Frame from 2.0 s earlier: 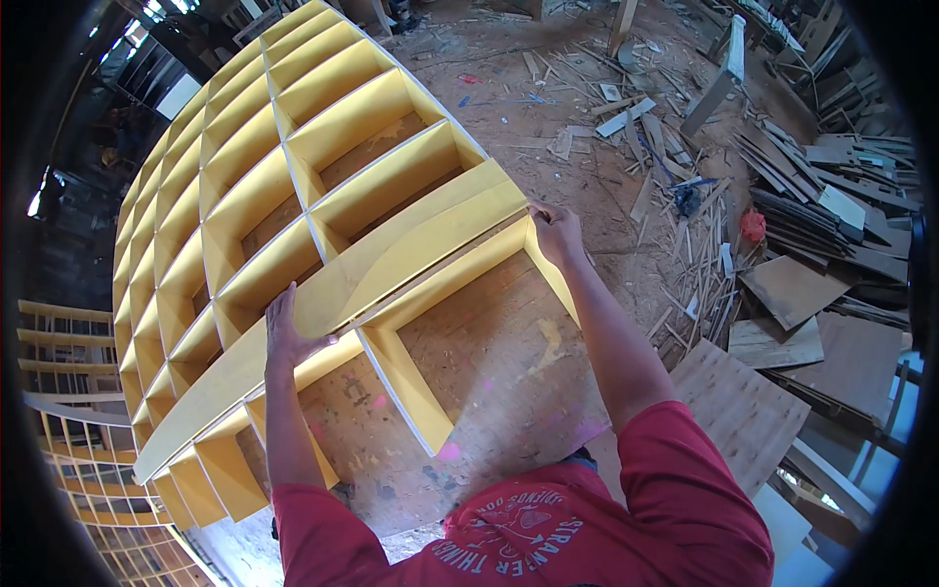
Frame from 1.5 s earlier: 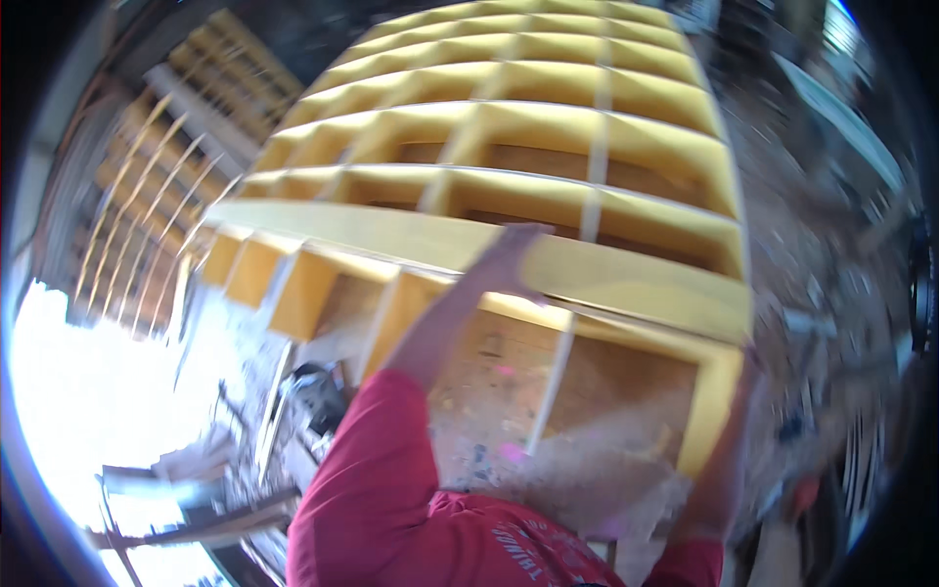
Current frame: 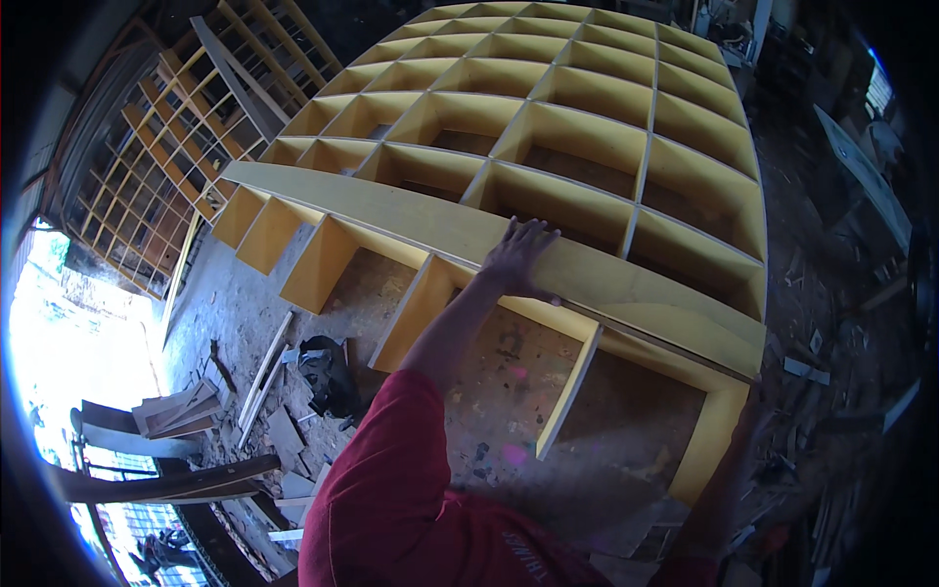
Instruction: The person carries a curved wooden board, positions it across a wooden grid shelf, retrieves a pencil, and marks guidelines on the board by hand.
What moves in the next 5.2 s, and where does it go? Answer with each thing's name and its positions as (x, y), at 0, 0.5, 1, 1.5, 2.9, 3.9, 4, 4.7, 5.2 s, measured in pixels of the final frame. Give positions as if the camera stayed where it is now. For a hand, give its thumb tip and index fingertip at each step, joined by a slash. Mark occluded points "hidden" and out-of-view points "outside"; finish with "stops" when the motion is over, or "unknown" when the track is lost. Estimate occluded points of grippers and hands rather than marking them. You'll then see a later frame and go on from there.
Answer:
long yellow wooden board: (418, 219) (484, 235) (557, 258) (597, 268) (598, 274) (611, 277) stops
left hand: (555, 304)/(557, 228) (585, 309)/(593, 238) (695, 375)/(724, 318) (703, 371)/(722, 316) stops
right hand: (760, 374)/(758, 374) (755, 380)/(751, 387) (751, 379)/(748, 385) (749, 382)/(746, 382) (764, 393)/(771, 385) (750, 393)/(756, 386) stops

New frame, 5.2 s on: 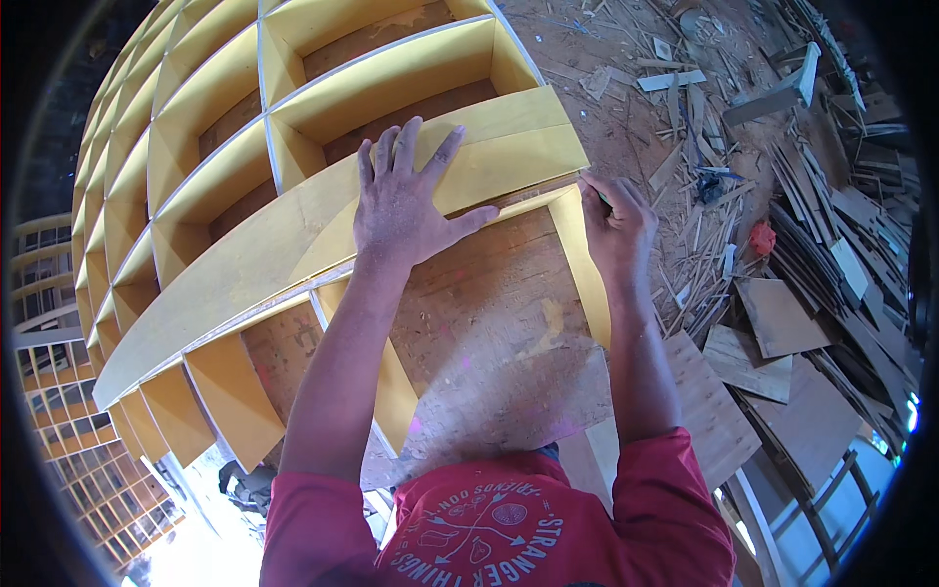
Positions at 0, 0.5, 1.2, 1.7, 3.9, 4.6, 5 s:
long yellow wooden board: (257, 255) (256, 262) (180, 313) (180, 319) hidden (185, 314) (185, 311)
green pencil: (602, 198) (590, 157) (445, 231) (346, 290) (341, 288) (341, 287) (327, 409)
left hand: (487, 211)/(459, 130) (482, 209)/(452, 128) (272, 230)/(245, 202) (267, 236)/(243, 211) unknown
right hand: (588, 184)/(588, 175) (592, 187)/(586, 152) (606, 178)/(597, 151) (340, 285)/(334, 285) (336, 281)/(333, 285) (335, 279)/(332, 282) (322, 401)/(311, 395)

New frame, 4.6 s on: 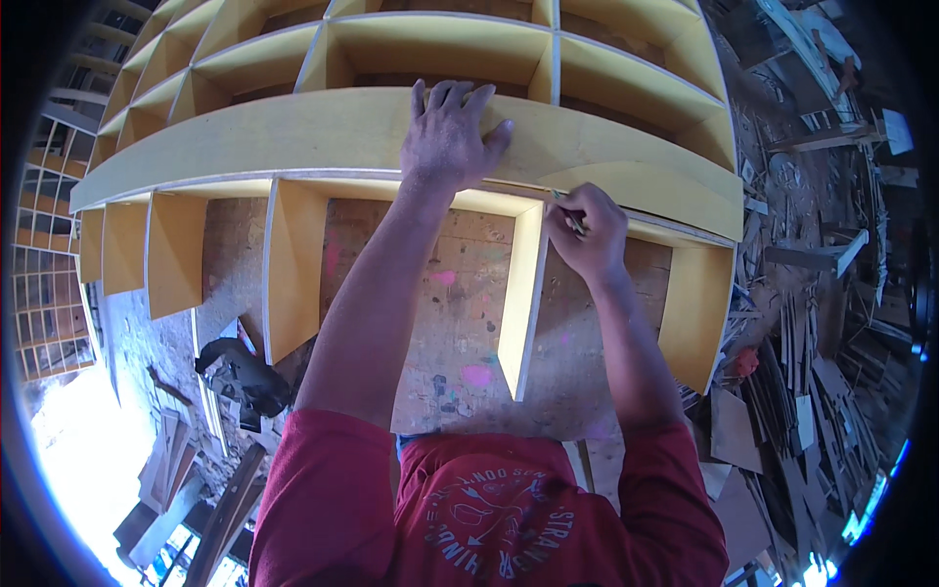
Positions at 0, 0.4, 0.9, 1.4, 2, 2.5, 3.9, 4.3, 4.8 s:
long yellow wooden board: (323, 132) (330, 128) (295, 109) (295, 109) (258, 140) (253, 131) stops
green pencil: (571, 217) (494, 324) (492, 310) (424, 292) (309, 195) stops
left hand: (504, 123)/(487, 83) (502, 124)/(487, 84) (499, 118)/(478, 61) (279, 111)/(266, 77) (273, 122)/(264, 95) stops
right hand: (561, 207)/(571, 209) (488, 313)/(488, 301) (481, 305)/(479, 287) (416, 283)/(418, 274) (307, 189)/(298, 180) stops

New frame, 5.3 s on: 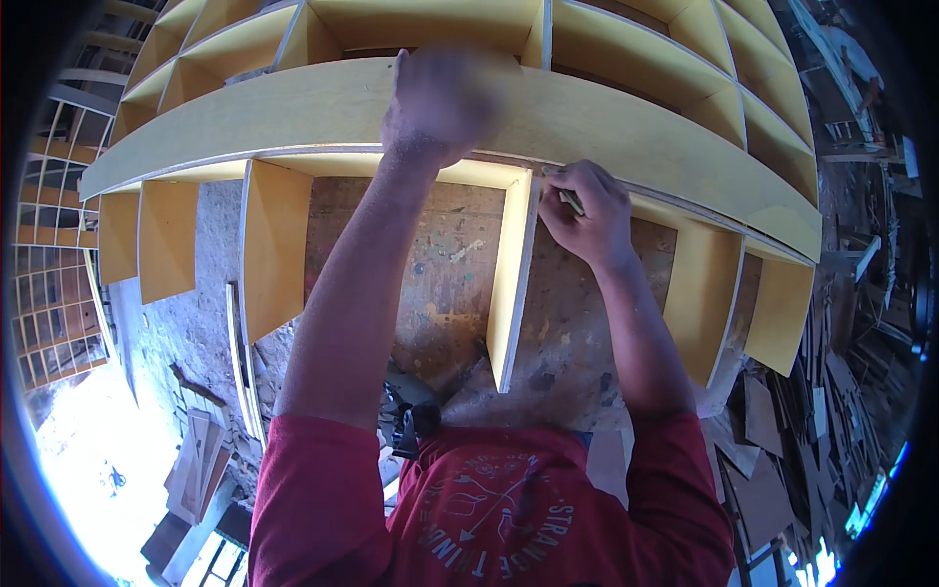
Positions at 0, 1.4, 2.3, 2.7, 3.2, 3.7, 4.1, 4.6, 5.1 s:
long yellow wooden board: (345, 103) (345, 102) (343, 73) (343, 73) (343, 73) (343, 73) (332, 99) (321, 102) (319, 101)
green pencil: (569, 200) (565, 198) (583, 434) (513, 445) (442, 411) (342, 393) (302, 227) (288, 174) (288, 167)
left hand: (493, 91)/(474, 51) (494, 91)/(475, 52) (458, 242)/(452, 196) (322, 430)/(309, 405) (244, 352)/(238, 330) (242, 160)/(215, 92) (256, 160)/(232, 93) stops
right hand: (552, 190)/(563, 185) (544, 188)/(552, 182) (564, 426)/(575, 422) (497, 446)/(505, 439) (427, 409)/(437, 407) (332, 378)/(336, 381) (294, 220)/(295, 215) (285, 166)/(276, 161) (286, 161)/(277, 159)

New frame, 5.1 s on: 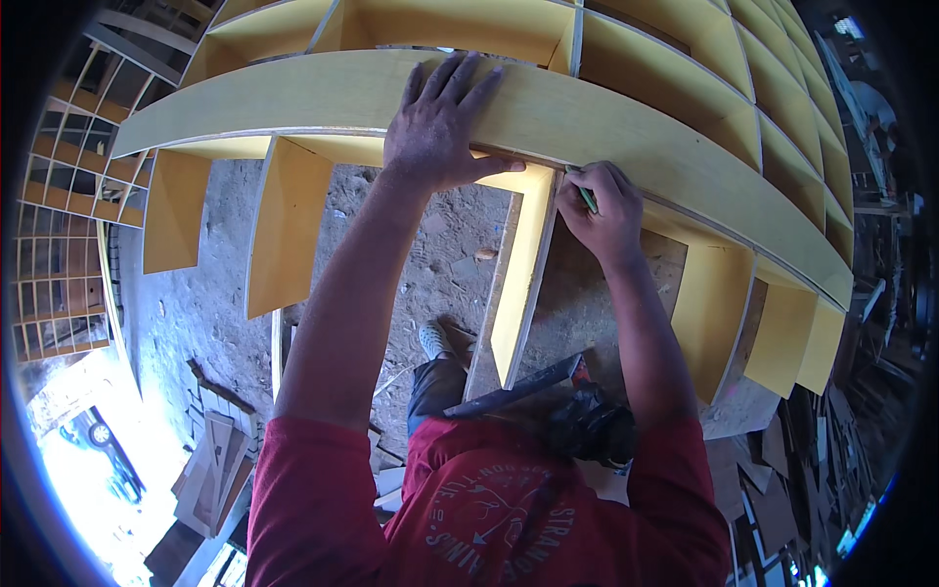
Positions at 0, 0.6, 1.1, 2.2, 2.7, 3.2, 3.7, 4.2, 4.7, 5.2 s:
long yellow wooden board: (543, 114) (546, 114) (549, 113) (541, 112) (545, 110) (389, 83) (327, 86) (317, 88) (318, 90) (325, 90)
green pencil: (585, 194) (587, 194) (585, 194) (581, 189) (578, 272) (394, 227) (307, 150) stops
right hand: (571, 183)/(580, 181) (573, 181)/(581, 178) (569, 183)/(577, 181) (564, 179)/(571, 175) (568, 263)/(577, 264) (382, 208)/(383, 204) (303, 143)/(298, 136) stops

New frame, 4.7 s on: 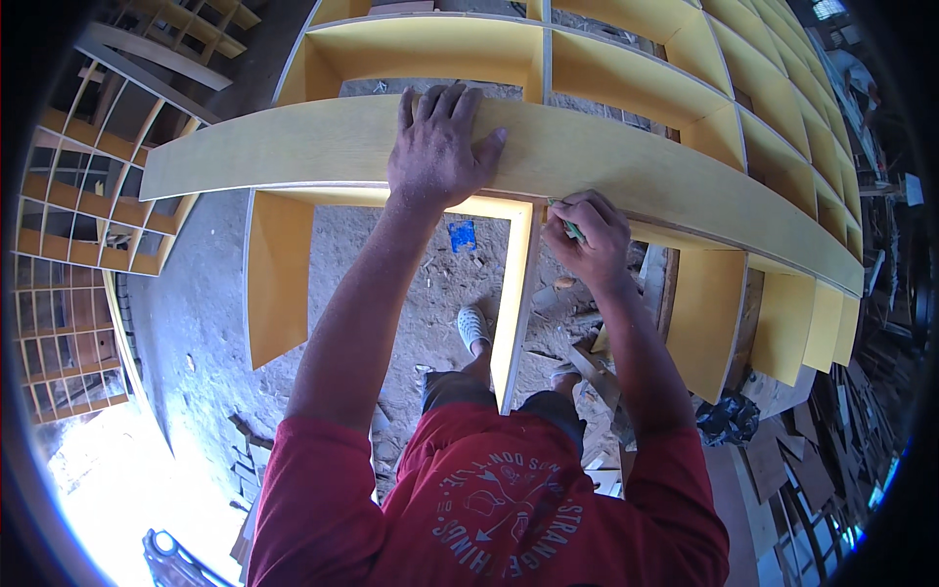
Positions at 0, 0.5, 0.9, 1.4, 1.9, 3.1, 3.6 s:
long yellow wooden board: (565, 154) (574, 156) (578, 157) (564, 152) (555, 148) (518, 142) (435, 136)
green pencil: (571, 229) (571, 229) (597, 231) (557, 228) (559, 231) (562, 188) (588, 179)
left hand: (498, 133)/(472, 89) (497, 132)/(471, 89) (497, 133)/(473, 89) (499, 133)/(472, 89) (502, 131)/(475, 86) (506, 135)/(476, 87) (466, 133)/(454, 81)
right hand: (556, 214)/(564, 213) (552, 214)/(563, 215) (569, 214)/(585, 210) (544, 219)/(553, 216) (546, 218)/(548, 210) (547, 182)/(552, 179) (579, 177)/(582, 170)

